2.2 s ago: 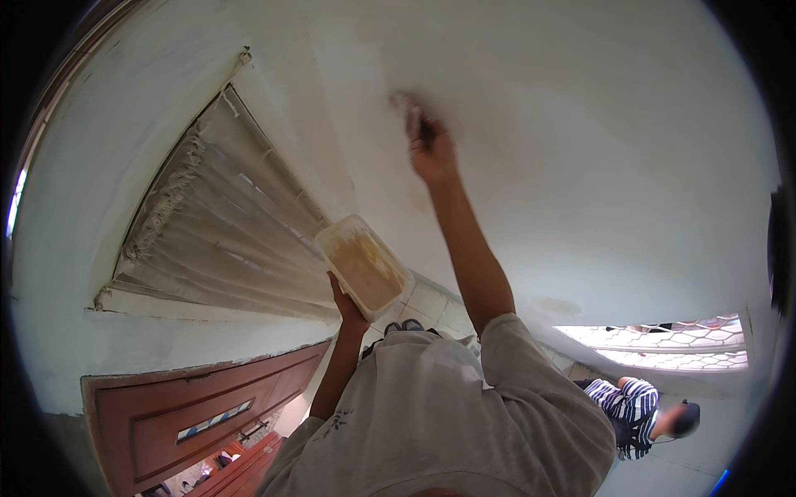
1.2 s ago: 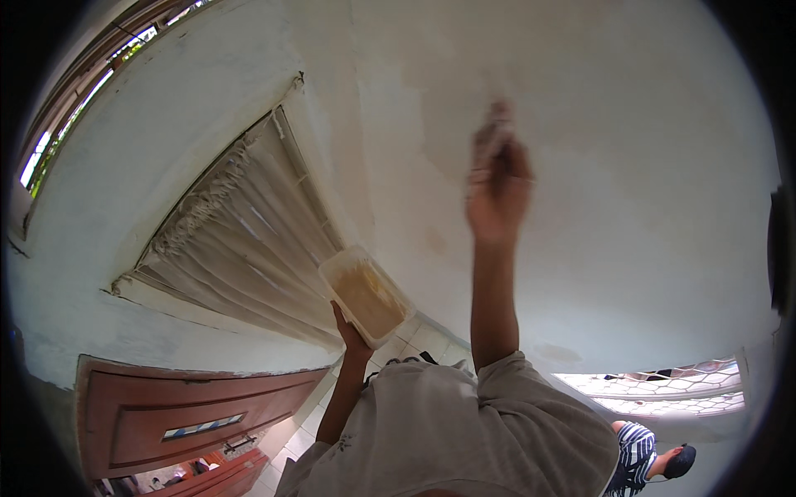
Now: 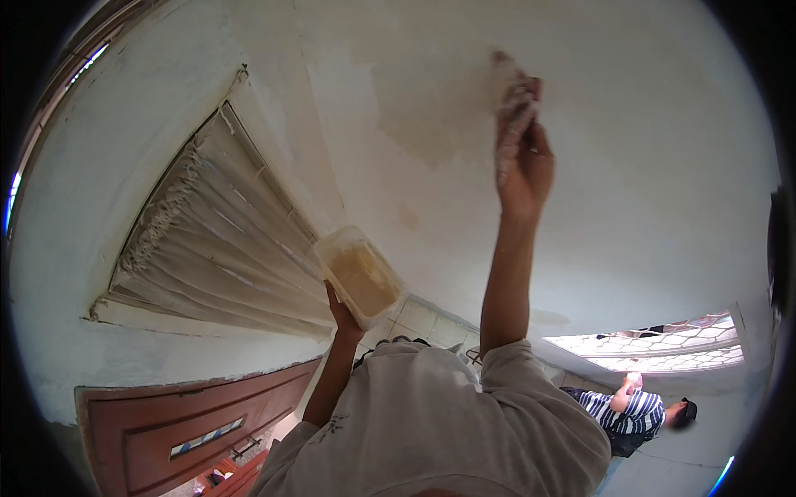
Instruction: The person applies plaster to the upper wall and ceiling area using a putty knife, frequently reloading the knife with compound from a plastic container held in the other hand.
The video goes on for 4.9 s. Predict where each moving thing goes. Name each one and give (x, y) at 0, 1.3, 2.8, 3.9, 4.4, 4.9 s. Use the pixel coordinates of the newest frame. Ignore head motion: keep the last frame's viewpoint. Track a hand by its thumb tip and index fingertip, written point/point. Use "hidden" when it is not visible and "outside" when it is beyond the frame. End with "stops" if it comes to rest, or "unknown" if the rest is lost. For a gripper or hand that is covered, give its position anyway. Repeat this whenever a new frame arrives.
translucent plastic container of plaster: (359, 276) (331, 288) (352, 281) (359, 280) (354, 303) (346, 298)
red putty knife: (514, 84) (402, 66) (409, 181) (437, 213) (364, 291) (382, 290)
left hand: (326, 283)/(353, 268) (301, 300)/(322, 281) (321, 288)/(343, 272) (318, 283)/(344, 265) (314, 302)/(339, 281) (320, 302)/(336, 283)
right hand: (534, 125)/(524, 89) (421, 74)/(414, 50) (429, 181)/(414, 170) (462, 225)/(454, 211) (368, 300)/(373, 280) (395, 285)/(399, 262)

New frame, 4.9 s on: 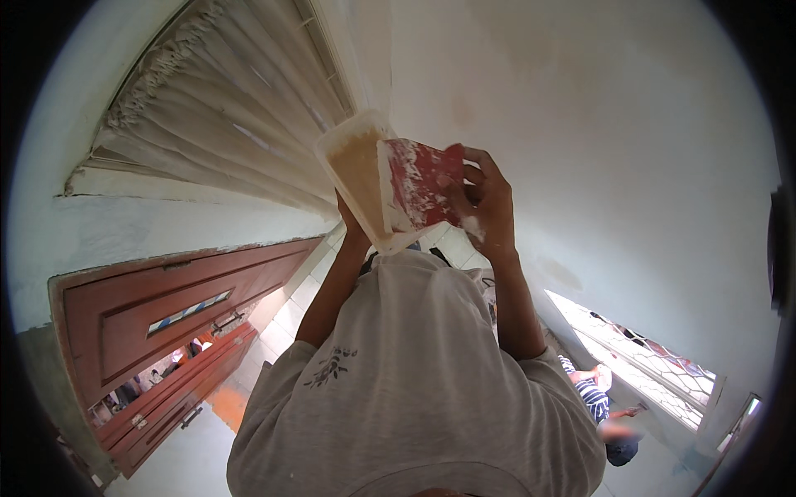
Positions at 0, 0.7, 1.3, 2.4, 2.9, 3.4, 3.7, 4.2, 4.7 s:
translucent plastic container of plaster: (371, 181) (340, 187) (349, 179) (349, 172) (349, 173) (349, 169) (365, 164) (370, 168) (376, 174)
red putty knife: (423, 184) outside outside (635, 46) outside outside outside (397, 167) (410, 160)
left hand: (340, 180)/(364, 163) (317, 200)/(338, 180) (321, 188)/(342, 167) (320, 182)/(343, 163) (316, 182)/(341, 162) (315, 177)/(342, 158) (324, 169)/(355, 151) (320, 163)/(355, 145) (337, 168)/(365, 150)
right hand: (441, 183)/(452, 157) (448, 1)/outside outside (632, 88)/(638, 58) outside outside (610, 40)/(624, 22) (417, 167)/(417, 156) (427, 161)/(433, 151)

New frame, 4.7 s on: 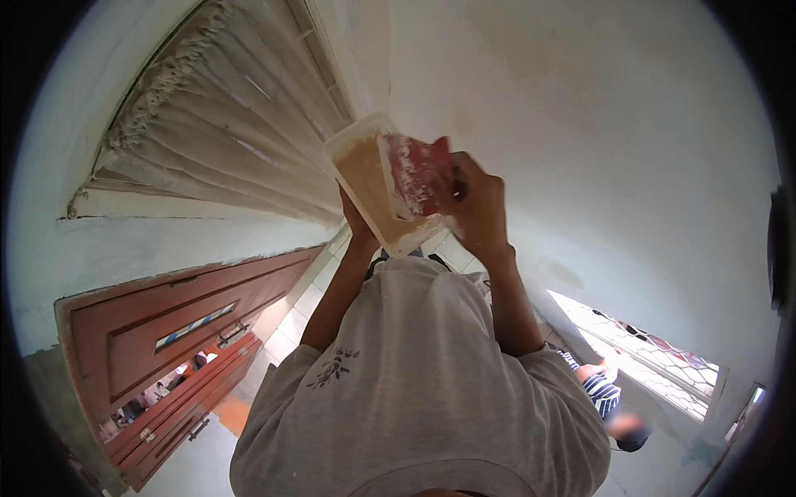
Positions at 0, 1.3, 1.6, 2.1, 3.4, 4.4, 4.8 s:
translucent plastic container of plaster: (381, 185) (352, 194) (360, 186) (354, 185) (385, 173) (387, 189) (375, 188)
red putty knife: (417, 174) (519, 28) outside (420, 18) (528, 138) (404, 191) (447, 167)
left hand: (342, 181)/(368, 162) (322, 201)/(342, 179) (329, 193)/(350, 173) (328, 196)/(344, 174) (339, 170)/(373, 153) (350, 185)/(379, 168) (343, 188)/(367, 170)
right hand: (434, 174)/(438, 164) (526, 30)/(514, 5) (568, 15)/outside (440, 28)/(429, 12) (552, 158)/(546, 139) (410, 194)/(423, 193) (471, 169)/(457, 154)

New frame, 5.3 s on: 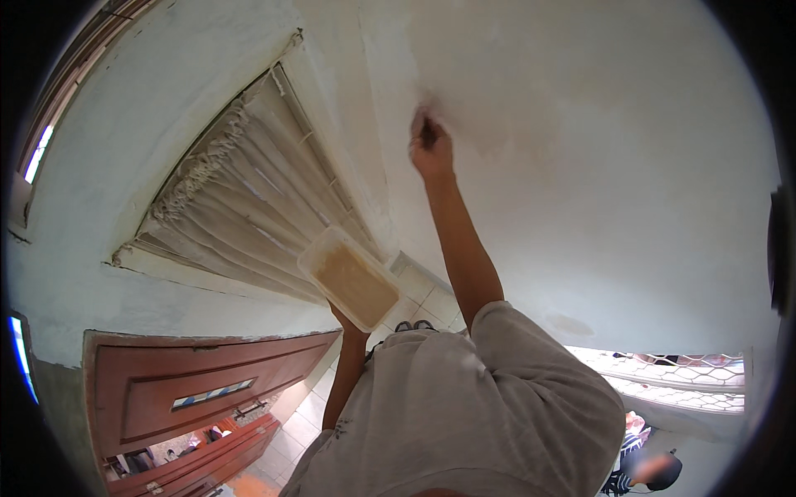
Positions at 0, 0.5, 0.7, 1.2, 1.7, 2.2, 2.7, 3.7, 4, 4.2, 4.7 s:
translucent plastic container of plaster: (351, 280) (360, 275) (356, 279) (370, 267) (375, 265) (377, 276) (379, 275) (354, 276) (346, 276) (346, 273) (361, 263)
red putty knife: (427, 119) (421, 142) (422, 105) (451, 162) (543, 149) (386, 258) (410, 262) (415, 41) (549, 42) (398, 79) (538, 63)
left hand: (329, 291)/(345, 271) (334, 285)/(349, 267) (330, 288)/(345, 268) (339, 274)/(357, 257) (342, 270)/(364, 254) (330, 271)/(356, 255) (343, 272)/(366, 256) unknown
right hand: (438, 118)/(434, 107) (435, 137)/(424, 124) (433, 112)/(427, 98) (461, 162)/(454, 146) (546, 181)/(548, 161) (402, 266)/(402, 254) (428, 257)/(426, 249) (430, 55)/(422, 35) (546, 76)/(550, 48) (414, 78)/(401, 66) (529, 98)/(529, 73)

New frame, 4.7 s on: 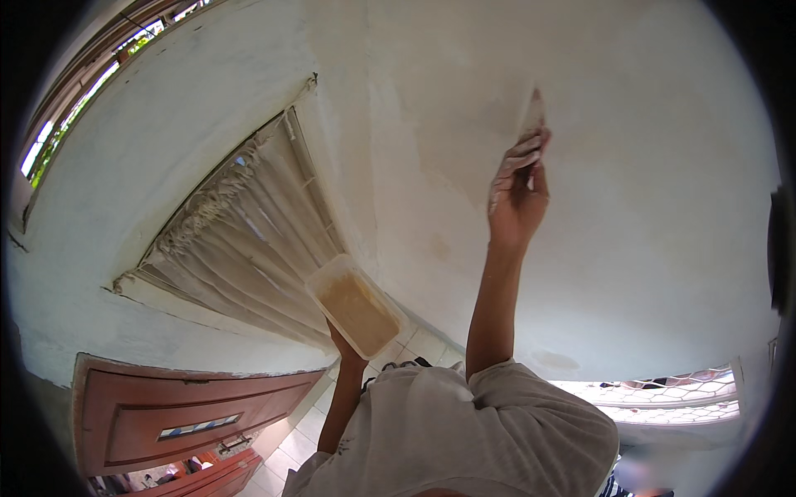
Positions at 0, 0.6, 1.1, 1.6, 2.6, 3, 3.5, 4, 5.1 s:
translucent plastic container of plaster: (356, 307) (357, 304) (362, 301) (376, 297) (383, 310) (373, 309) (370, 308) (376, 304) (382, 301)
red putty knife: (535, 122) (518, 92) (515, 73) (411, 290) (427, 308) (432, 252) (596, 124) (505, 140) (640, 176)
left hand: (332, 317)/(348, 302) (328, 312)/(348, 294) (332, 308)/(353, 291) (335, 293)/(363, 278) (354, 305)/(378, 290) (352, 313)/(372, 298) (346, 319)/(362, 299) (357, 309)/(370, 291) (350, 305)/(372, 288)
right hand: (524, 156)/(526, 131) (514, 128)/(524, 104) (532, 107)/(531, 81) (430, 291)/(430, 284) (449, 303)/(442, 297) (458, 258)/(441, 252) (604, 158)/(618, 140) (524, 158)/(519, 139) (635, 223)/(640, 183)

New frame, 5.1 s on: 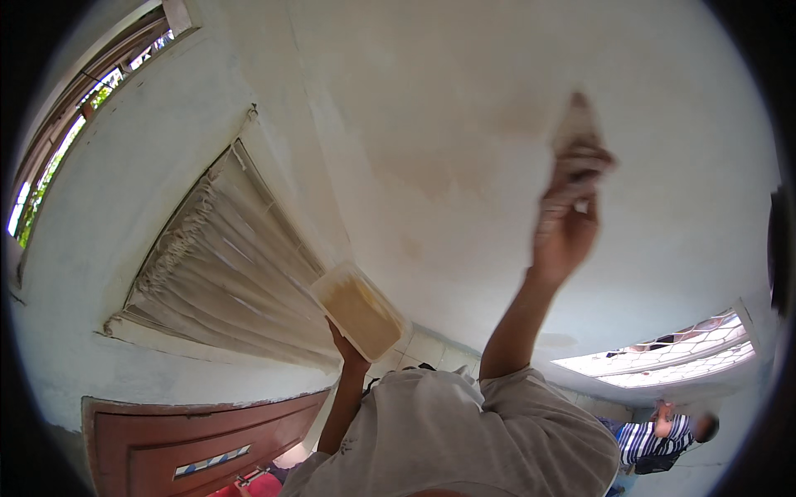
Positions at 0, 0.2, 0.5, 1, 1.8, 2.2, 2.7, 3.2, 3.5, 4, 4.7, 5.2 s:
translucent plastic container of plaster: (359, 311) (355, 313) (358, 311) (366, 305) (359, 311) (372, 305) (376, 313) (376, 300) (374, 305) (351, 320) (345, 325) (366, 321)
red putty knife: (580, 134) (375, 136) (545, 94) (469, 142) (494, 127) (435, 260) (375, 310) (426, 286) (425, 280) (411, 194) (415, 180) (377, 305)
left hand: (329, 319)/(347, 299) (327, 323)/(342, 301) (328, 319)/(349, 298) (338, 312)/(358, 295) (331, 318)/(349, 299) (332, 304)/(358, 287) (339, 311)/(364, 293) (348, 305)/(367, 287) (344, 307)/(364, 290) (322, 330)/(337, 311) (315, 336)/(334, 317) (322, 322)/(345, 304)
right hand: (585, 183)/(582, 141) (416, 137)/(401, 123) (565, 135)/(565, 103) (491, 156)/(481, 134) (517, 159)/(516, 132) (455, 271)/(451, 261) (383, 318)/(388, 300) (445, 288)/(441, 276) (442, 281)/(432, 278) (421, 192)/(407, 183) (431, 182)/(417, 172) (385, 310)/(386, 299)

